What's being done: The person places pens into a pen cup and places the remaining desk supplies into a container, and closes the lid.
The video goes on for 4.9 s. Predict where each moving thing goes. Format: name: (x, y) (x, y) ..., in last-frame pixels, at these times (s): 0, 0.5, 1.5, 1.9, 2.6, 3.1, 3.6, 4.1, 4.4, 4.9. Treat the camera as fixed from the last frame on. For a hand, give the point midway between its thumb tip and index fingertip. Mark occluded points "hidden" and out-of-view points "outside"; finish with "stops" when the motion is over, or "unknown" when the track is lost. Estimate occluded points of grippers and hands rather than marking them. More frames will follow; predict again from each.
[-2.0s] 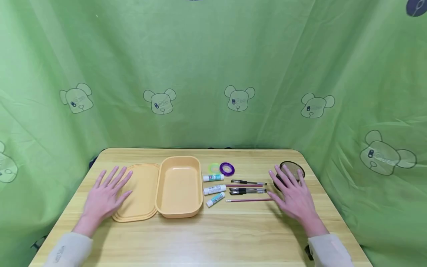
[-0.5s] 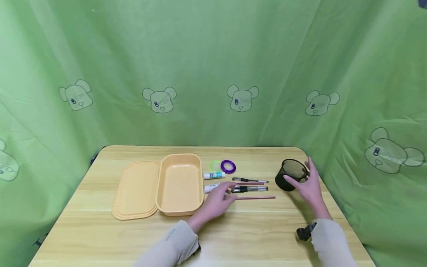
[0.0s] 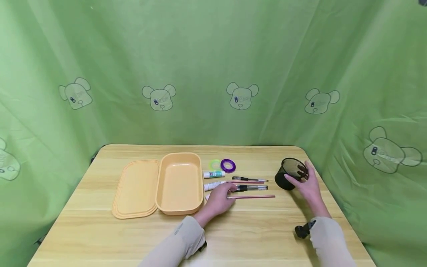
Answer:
black mesh pen cup: (291, 174) (291, 173) (292, 174) (292, 175) (289, 177) (287, 179) (283, 180) (279, 180) (277, 180) (275, 181)
red pencil with white eraser: (252, 197) (252, 197) (251, 196) (251, 195) (246, 188) (248, 182) (249, 172) (249, 171) (247, 170) (250, 173)
left hand: (245, 193) (242, 195) (245, 195) (246, 193) (246, 186) (245, 181) (245, 171) (247, 169) stops

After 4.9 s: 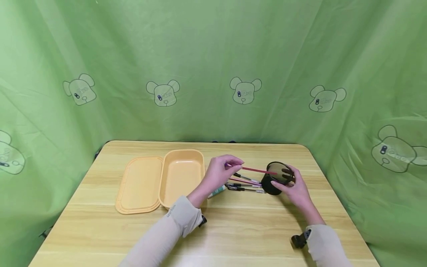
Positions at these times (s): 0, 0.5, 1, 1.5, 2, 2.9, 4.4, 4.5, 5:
red pencil with white eraser: (252, 170) (258, 171) (262, 172) (267, 172) (268, 173) (276, 176) stops
left hand: (252, 164) (258, 166) (263, 168) (267, 168) (269, 169) (276, 171) (268, 172) (264, 175) (250, 185)

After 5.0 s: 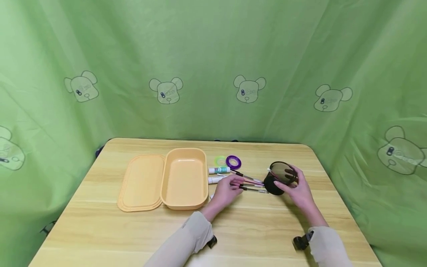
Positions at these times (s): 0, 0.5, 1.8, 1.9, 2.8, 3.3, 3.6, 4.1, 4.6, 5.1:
black capped gel pen: (250, 190) (250, 190) (249, 190) (249, 190) (251, 191) (250, 188) (247, 183) (243, 181) (245, 176) (247, 166)
left hand: (253, 184) (244, 184) (244, 187) (244, 187) (248, 186) (250, 182) (249, 175) (246, 167) (250, 163) (249, 154)

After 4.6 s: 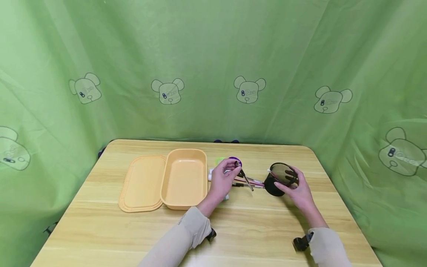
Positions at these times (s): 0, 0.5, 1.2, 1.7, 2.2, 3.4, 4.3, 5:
black capped gel pen: (244, 176) (246, 166) (254, 163) (260, 167) (265, 171) (272, 180) stops
left hand: (250, 164) (249, 155) (253, 150) (262, 154) (268, 159) (277, 169) (277, 170) (266, 167)

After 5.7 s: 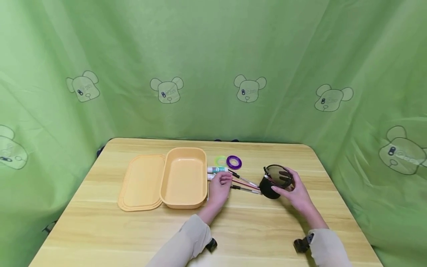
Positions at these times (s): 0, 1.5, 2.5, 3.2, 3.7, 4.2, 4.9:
left hand: (242, 177) (239, 183) (239, 184) (242, 181) (245, 180) (248, 176) (248, 171)

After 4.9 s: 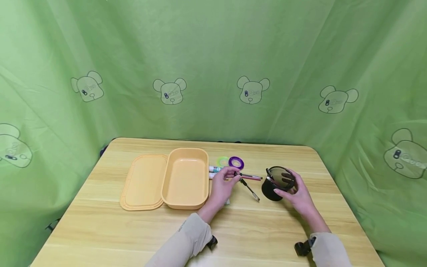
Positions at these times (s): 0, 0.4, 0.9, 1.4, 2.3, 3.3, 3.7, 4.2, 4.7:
black mesh pen cup: (278, 183) (278, 183) (278, 183) (275, 183) (271, 186) stops
black capped gel pen: (248, 188) (246, 184) (241, 171) (240, 168) (247, 166) (256, 174) (259, 177) (262, 180) (266, 185)
left hand: (250, 172) (248, 168) (242, 159) (240, 155) (245, 154) (259, 162) (262, 164) (267, 167) (269, 169)
right hand: (290, 178) (291, 178) (290, 178) (289, 178) (283, 183) stops

